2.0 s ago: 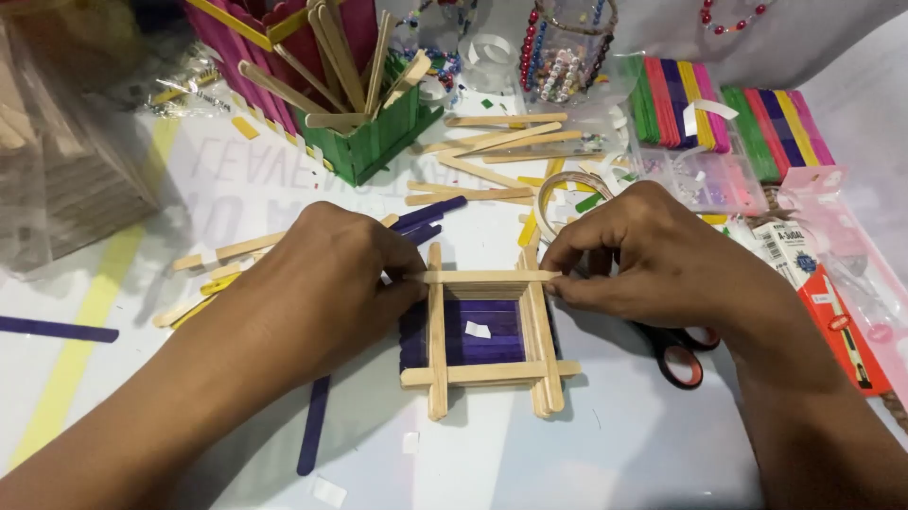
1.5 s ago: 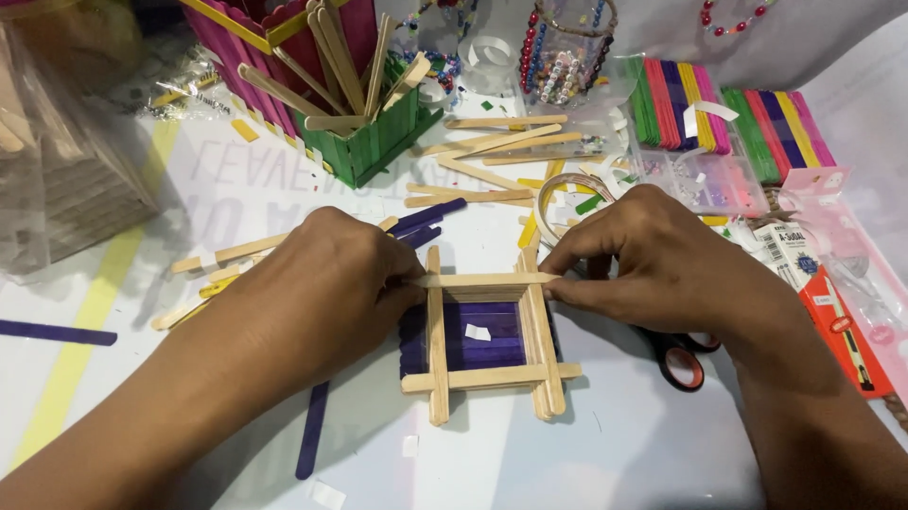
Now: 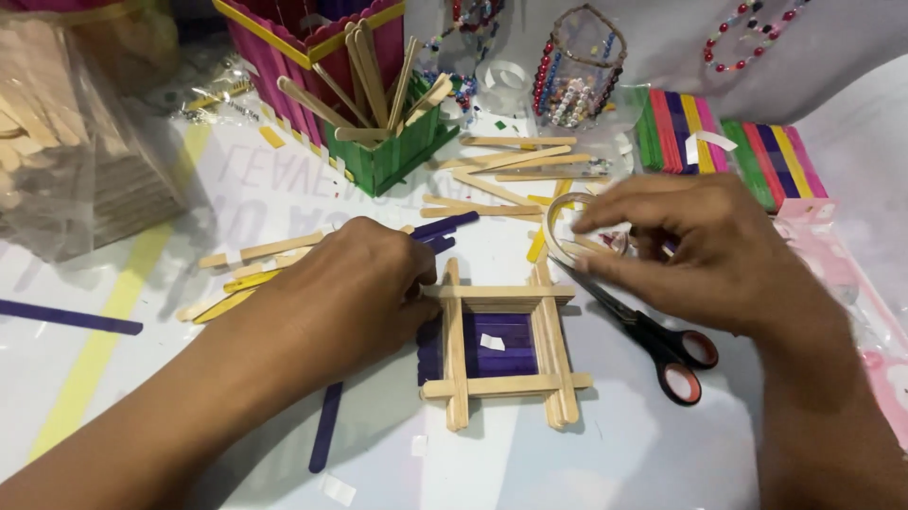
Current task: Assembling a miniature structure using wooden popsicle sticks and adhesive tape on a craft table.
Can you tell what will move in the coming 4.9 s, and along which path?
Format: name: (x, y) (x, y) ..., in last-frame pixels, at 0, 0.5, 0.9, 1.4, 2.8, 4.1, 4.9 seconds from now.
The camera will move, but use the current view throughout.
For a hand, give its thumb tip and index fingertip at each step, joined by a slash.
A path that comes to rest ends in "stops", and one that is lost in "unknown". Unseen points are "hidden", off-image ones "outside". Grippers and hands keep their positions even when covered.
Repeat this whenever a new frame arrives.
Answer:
plain wooden popsicle stick: (498, 292) (493, 269) (490, 278) (493, 286) (489, 286) (497, 283) (503, 283)
square popsicle stick frame with purple base: (499, 344) (497, 321) (490, 330) (489, 341) stops
left hand: (421, 305)/(381, 310) (409, 294)/(392, 298) (420, 285)/(385, 300) (422, 293)/(408, 309) (392, 268)/(428, 282) (390, 285)/(400, 306) (492, 303)/(466, 272)
right hand: (579, 267)/(575, 237) (557, 297)/(547, 276) (552, 299)/(541, 298) (549, 303)/(542, 302) (531, 282)/(522, 274) (559, 291)/(559, 286) (556, 298)/(553, 298)

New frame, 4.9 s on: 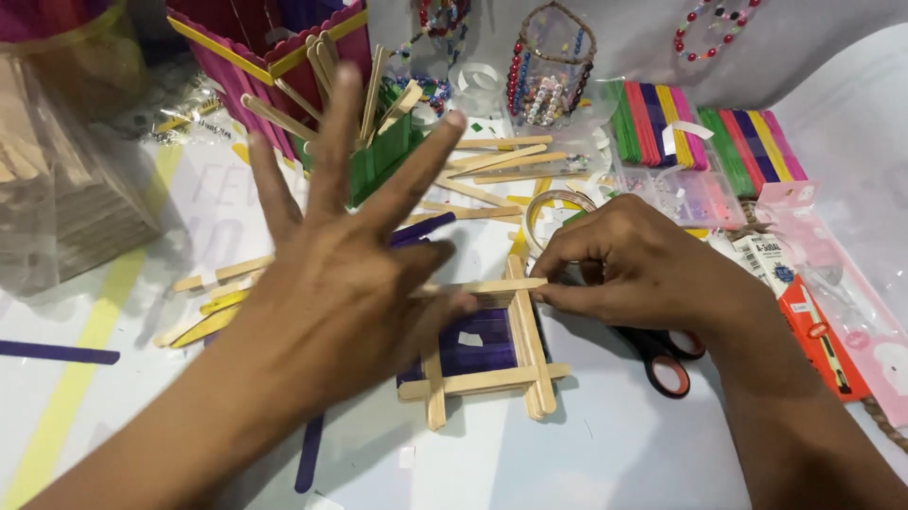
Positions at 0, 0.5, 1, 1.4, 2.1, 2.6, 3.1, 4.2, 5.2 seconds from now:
plain wooden popsicle stick: (481, 286) (469, 295) (464, 295) (464, 295) (464, 295) (464, 295) hidden hidden hidden
wooden popsicle stick with white tape pieces: hidden hidden (331, 257) (331, 239) (323, 225) (308, 220) (477, 268) (475, 337) (454, 230)
left hand: (467, 308)/(440, 278) (455, 310)/(426, 321) (304, 271)/(311, 247) (277, 237)/(304, 246) (279, 226)/(317, 237) (303, 248)/(303, 226) (476, 318)/(464, 177) (473, 331)/(491, 331) (466, 268)/(478, 250)
right hand: (535, 298)/(532, 297) (529, 303)/(532, 298) (556, 243)/(554, 219) (547, 248)/(548, 232) (542, 258)/(540, 237) (533, 267)/(533, 249) (515, 276)/(498, 222) (535, 256)/(524, 232) (494, 301)/(498, 307)

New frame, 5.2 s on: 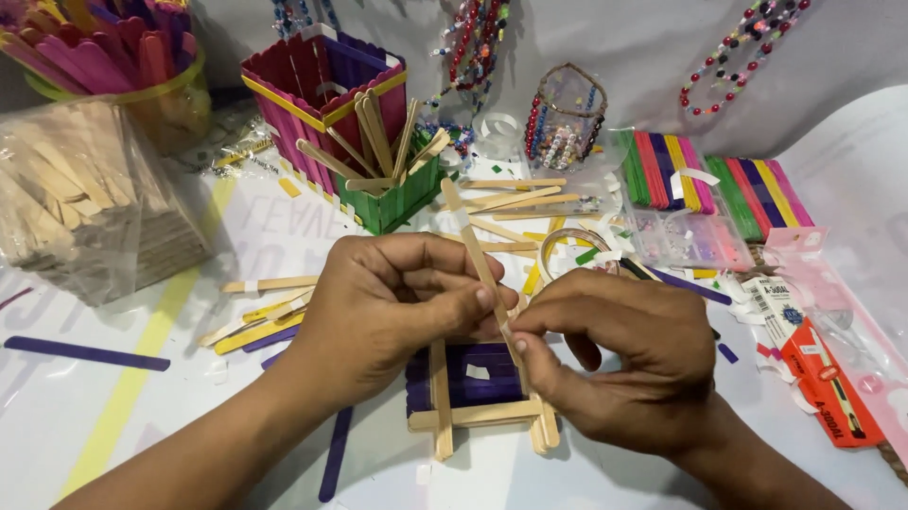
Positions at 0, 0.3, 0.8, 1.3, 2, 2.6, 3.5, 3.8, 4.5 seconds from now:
wooden popsicle stick with white tape pieces: (480, 265) (481, 274) (477, 273) (475, 286) (528, 354) (514, 343) (503, 363) (509, 372) (520, 357)
left hand: (489, 298)/(499, 283) (500, 312)/(504, 294) (490, 296)/(498, 274) (501, 328)/(493, 279) (530, 375)/(523, 390) (525, 344)/(507, 374) (524, 339)/(531, 346) (541, 352)/(535, 375) (530, 353)/(530, 343)
right hand: (513, 329)/(517, 334) (539, 330)/(546, 346) (528, 310)/(533, 319) (570, 296)/(568, 300) (530, 341)/(534, 347) (523, 332)/(533, 333) (540, 332)/(531, 323) (531, 340)/(541, 349) (556, 314)/(572, 340)

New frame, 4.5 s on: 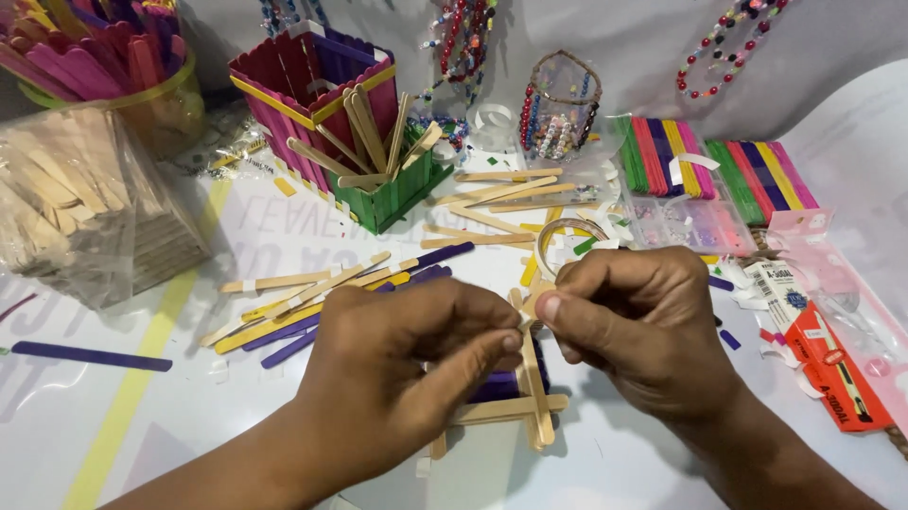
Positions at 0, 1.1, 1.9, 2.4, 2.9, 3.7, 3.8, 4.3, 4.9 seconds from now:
wooden popsicle stick with white tape pieces: (504, 347) (475, 370) (489, 370) (496, 379) (494, 368) (496, 373) (494, 366) (502, 355) (492, 388)
left hand: (510, 342)/(512, 333) (496, 314)/(492, 335) (501, 334)/(498, 349) (502, 362)/(489, 363) (493, 338)/(505, 345) (493, 345)/(495, 352) (494, 333)/(485, 349) (504, 348)/(492, 353) (506, 333)/(505, 338)
right hand: (540, 303)/(557, 329) (521, 304)/(535, 339) (508, 334)/(522, 336) (508, 342)/(526, 343) (507, 330)/(513, 327) (520, 344)/(516, 346) (503, 339)/(498, 329) (512, 338)/(528, 348) (535, 298)/(516, 294)

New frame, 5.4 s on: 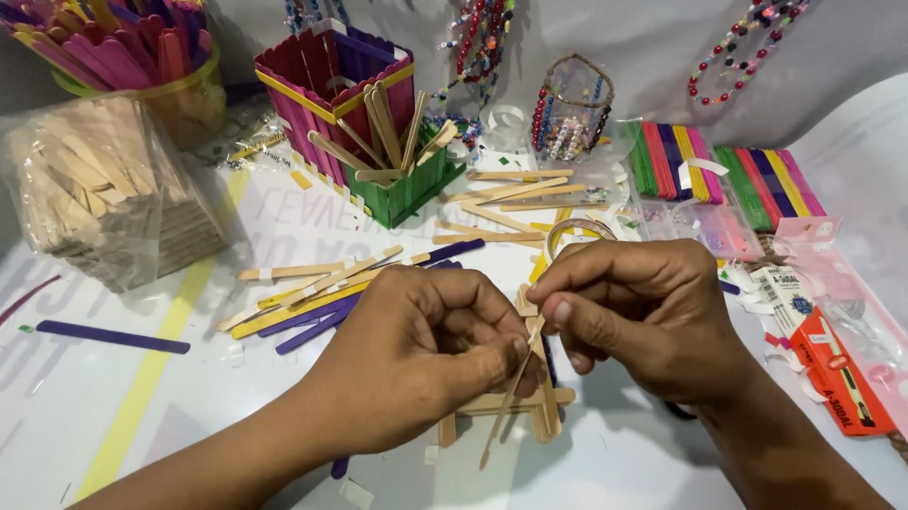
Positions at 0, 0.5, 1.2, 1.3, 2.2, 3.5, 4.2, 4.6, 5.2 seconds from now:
wooden popsicle stick with white tape pieces: (514, 385) (493, 394) (491, 386) (485, 377) (487, 404) (516, 360) (503, 392) (496, 422) (513, 376)
left hand: (511, 360)/(524, 360) (495, 365)/(497, 375) (529, 329)/(525, 336) (531, 330)/(530, 356) (513, 361)/(525, 363) (530, 354)/(551, 327) (534, 348)/(535, 365) (529, 349)/(548, 368) (546, 384)/(533, 361)
right hand: (550, 310)/(537, 295) (536, 327)/(522, 310) (544, 325)/(538, 301) (545, 320)/(540, 296) (530, 338)/(533, 329) (528, 319)/(526, 263) (565, 320)/(564, 321) (572, 337)/(560, 352) (560, 328)/(567, 319)

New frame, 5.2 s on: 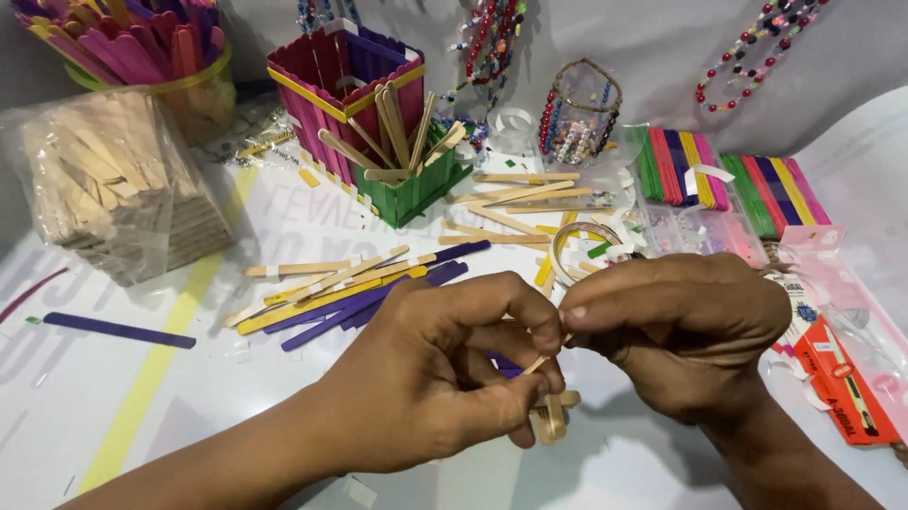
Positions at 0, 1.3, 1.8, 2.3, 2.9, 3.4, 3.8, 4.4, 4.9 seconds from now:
wooden popsicle stick with white tape pieces: (522, 377) (516, 364) (510, 380) (501, 347) (513, 359) (506, 368) (512, 365) (512, 363) (505, 363)
left hand: (556, 385)/(543, 362) (563, 400)/(518, 340) (446, 452)/(412, 463) (534, 336)/(542, 343) (538, 341)/(547, 351) (539, 340)/(547, 354) (542, 348)/(552, 358) (540, 342)/(549, 360) (534, 342)/(543, 361)
right hand: (569, 330)/(576, 321) (580, 317)/(590, 315) (605, 310)/(614, 323) (576, 307)/(571, 297) (546, 303)/(544, 296) (548, 300)/(545, 297) (558, 294)/(551, 301) (553, 295)/(549, 303) (563, 329)/(555, 296)

